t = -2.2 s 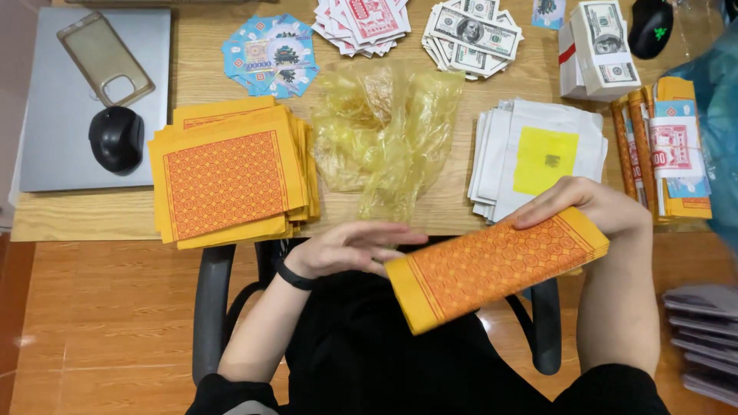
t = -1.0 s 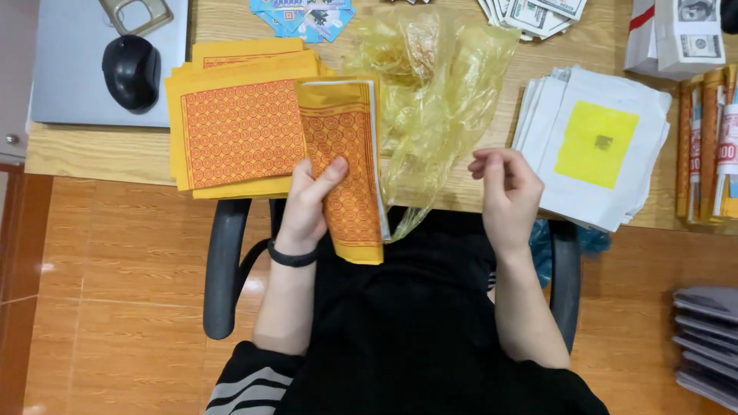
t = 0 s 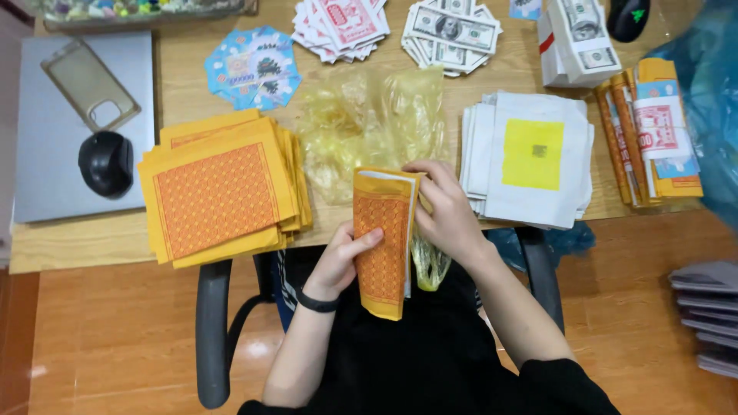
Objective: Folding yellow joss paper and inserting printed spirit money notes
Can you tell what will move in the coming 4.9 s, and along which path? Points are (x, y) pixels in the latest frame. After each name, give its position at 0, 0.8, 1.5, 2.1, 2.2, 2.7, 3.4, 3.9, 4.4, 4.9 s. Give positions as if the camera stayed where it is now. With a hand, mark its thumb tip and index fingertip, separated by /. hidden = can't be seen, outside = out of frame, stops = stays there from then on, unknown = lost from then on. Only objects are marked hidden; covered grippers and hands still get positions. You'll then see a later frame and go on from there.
folded yellow joss paper with red pattern: (384, 242) (316, 225) (307, 241) (345, 220) (346, 221) (350, 230) (342, 220) (344, 215) (346, 210) (333, 215)
hundred-dollar spirit money note: (453, 29) (453, 29) (453, 29) (453, 29) (453, 29) (453, 29) (435, 21) outside (348, 207) (320, 223)
left hand: (385, 230)/(391, 223) (311, 228)/(309, 196) (304, 240)/(298, 215) (337, 193)/(341, 189) (343, 195)/(347, 192) (354, 207)/(357, 208) (334, 201)/(342, 191) (334, 194)/(342, 186) (331, 191)/(342, 188) (318, 205)/(325, 192)
right hand: (407, 190)/(400, 182) outside/(737, 32) (601, 174)/(489, 171) (387, 190)/(381, 186) (377, 170)/(373, 166) (385, 175)/(380, 176) (455, 51)/(440, 9) outside (362, 207)/(340, 211) (350, 215)/(323, 222)

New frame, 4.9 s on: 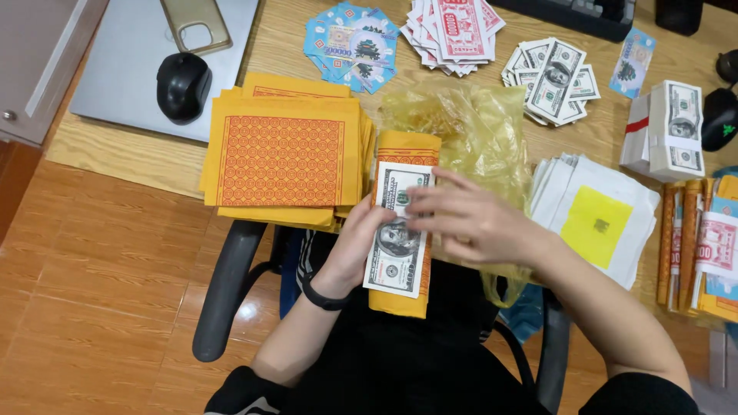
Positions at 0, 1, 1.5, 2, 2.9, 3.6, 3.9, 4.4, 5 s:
folded yellow joss paper with red pattern: (404, 224) (390, 212) (342, 184) (368, 196) (381, 207) (379, 197) (400, 197) (427, 202) (443, 214)
hundred-dollar spirit money note: (398, 229) (382, 221) (341, 201) (367, 216) (377, 219) (376, 208) (396, 204) (428, 212) (441, 225)
blue spirit money note: (353, 45) (345, 46) (374, 37) (416, 255) hidden hidden hidden hidden hidden
red and white spirit money note: (461, 25) (461, 25) (461, 25) (461, 25) (455, 21) outside (523, 20) (456, 206) (478, 232)
left hand: (394, 209)/(402, 198) (374, 204)/(384, 188) (331, 192)/(329, 166) (360, 202)/(362, 175) (371, 204)/(374, 177) (371, 192)/(375, 170) (388, 191)/(387, 170) (420, 195)/(410, 162) (432, 202)/(429, 172)
right hand: (433, 234)/(407, 231) (367, 57)/(338, 26) (393, 36)/(398, 55) (405, 209)/(379, 193) (453, 24)/(462, 16) (484, 10)/outside (532, 28)/(529, 23) (483, 229)/(454, 214) (471, 215)/(483, 225)

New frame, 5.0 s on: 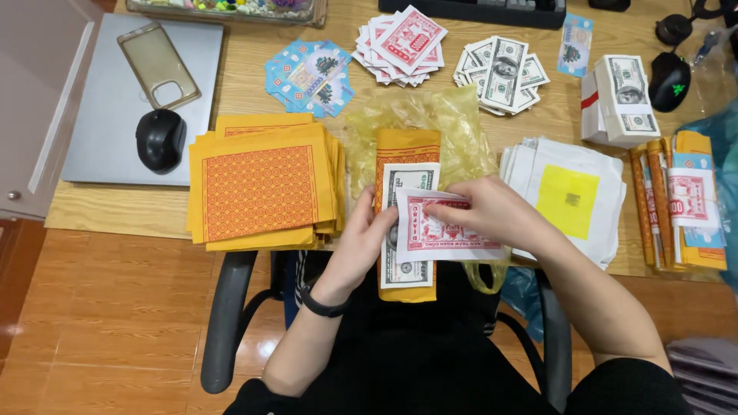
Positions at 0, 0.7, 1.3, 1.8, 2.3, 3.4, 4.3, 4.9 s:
folded yellow joss paper with red pattern: (408, 214) (382, 196) (394, 201) (400, 210) (407, 212) (380, 222) (396, 227) (417, 269)
hundred-dollar spirit money note: (408, 225) (387, 213) (399, 216) (405, 227) (408, 229) (378, 234) (394, 239) (408, 277)
red and white spirit money note: (450, 226) (411, 203) (417, 202) (418, 218) (417, 228) (391, 232) (404, 239) (420, 285)
translucent yellow plastic bag: (424, 144) (424, 144) (424, 144) (424, 144) (424, 144) (416, 130) (438, 137) (438, 137)
thin rubber band: hidden hidden hidden hidden hidden hidden (446, 180) (443, 258)
left hand: (394, 205)/(390, 179) (378, 203)/(365, 178) (398, 213)/(378, 196) (402, 219)/(385, 192) (396, 220)/(399, 198) (364, 218)/(365, 196) (382, 219)/(392, 209) (413, 247)/(424, 245)
right hand: (433, 211)/(449, 218) (433, 254)/(419, 179) (428, 238)/(416, 182) (444, 197)/(435, 163) (424, 218)/(434, 196) (417, 139)/(409, 136) (439, 186)/(440, 183) (456, 254)/(453, 262)

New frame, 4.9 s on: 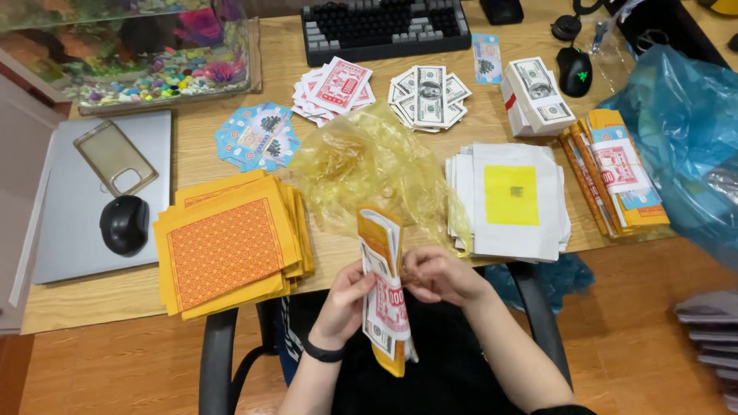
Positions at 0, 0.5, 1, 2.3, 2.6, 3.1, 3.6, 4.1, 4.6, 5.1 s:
folded yellow joss paper with red pattern: (384, 290) (386, 272) (388, 257) (375, 269) (431, 249) (416, 216) (459, 203) (695, 127) (629, 164) (611, 167)
hundred-dollar spirit money note: (377, 300) (383, 283) (388, 273) hidden (394, 270) (416, 229) (459, 219) hidden hidden hidden
blue spirit money note: hidden hidden hidden hidden hidden hidden hidden hidden (623, 139) (610, 166)
red and white spirit money note: (391, 305) (391, 286) (391, 274) (369, 243) (406, 265) (417, 230) (469, 215) (696, 138) (632, 164) (612, 168)
thin rubber band: (406, 274) (418, 269) hidden (337, 274) (367, 265) (417, 227) (461, 220) hidden hidden hidden
left hand: (375, 271)/(386, 266) (375, 262)/(382, 252) (383, 265)/(376, 251) (335, 300)/(354, 258) (334, 259)/(342, 248) (389, 250)/(377, 210) (387, 263)/(357, 220) (362, 255)/(361, 229) (322, 243)/(304, 226) (367, 231)/(361, 203)
right hand: (416, 267)/(416, 275) (423, 273)/(415, 243) (394, 270)/(398, 248) (382, 281)/(389, 262) (424, 273)/(428, 265) (439, 212)/(421, 213) (480, 223)/(480, 215) (699, 162)/(706, 155) (583, 176)/(589, 163) (388, 248)/(383, 239)

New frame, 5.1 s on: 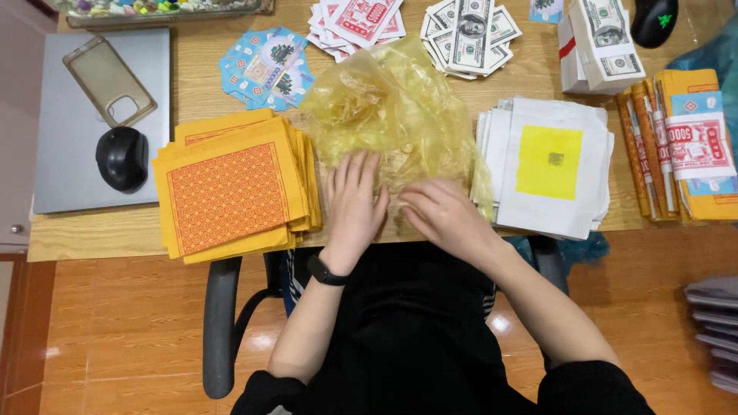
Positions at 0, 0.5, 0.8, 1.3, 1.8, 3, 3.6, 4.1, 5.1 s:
yellow joss paper sheets with red pattern: (228, 196) (228, 196) (228, 196) (219, 190) (243, 152) (338, 184) (338, 189) stops
left hand: (382, 186)/(379, 155) (381, 217)/(387, 197) (286, 198)/(286, 187) (245, 222)/(244, 209) (200, 200)/(186, 187) (296, 199)/(301, 185) stops
right hand: (404, 209)/(399, 199) (529, 159)/(521, 156) (543, 160)/(528, 161) (536, 175)/(524, 178) (555, 167)/(540, 169) (535, 142)/(551, 132) (504, 158)/(526, 134) (513, 169)/(530, 136) (553, 170)/(553, 143)

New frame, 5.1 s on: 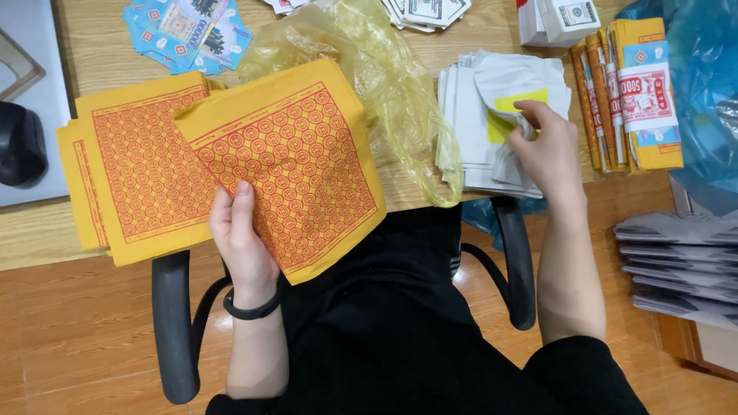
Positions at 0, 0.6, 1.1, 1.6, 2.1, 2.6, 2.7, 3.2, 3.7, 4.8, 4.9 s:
yellow joss paper sheets with red pattern: (291, 173) (366, 185) (334, 177) (388, 150) (430, 241) (431, 167) (433, 188) (435, 237) (428, 241) (133, 226) (133, 221)
white joss paper sheets with yellow square: (519, 116) (452, 157) (397, 179) (397, 208) (416, 267) (426, 216) (427, 225) (437, 244) (447, 265) (150, 199) (153, 197)
left hand: (242, 185)/(246, 171) (328, 167)/(356, 152) (335, 173)/(355, 150) (367, 211)/(377, 183) (365, 262)/(386, 233) (362, 234)/(371, 206) (365, 240)/(375, 222) (334, 236)/(367, 246) (425, 229)/(437, 208) (98, 224)/(91, 195) (96, 218)/(87, 191)
right hand: (516, 132)/(514, 104) (487, 138)/(494, 116) (438, 164)/(440, 148) (472, 179)/(506, 98) (492, 241)/(445, 227) (492, 200)/(485, 184) (490, 205)/(482, 170) (503, 217)/(484, 210) (447, 179)/(415, 167) (226, 21)/(202, 22) (220, 28)/(186, 21)

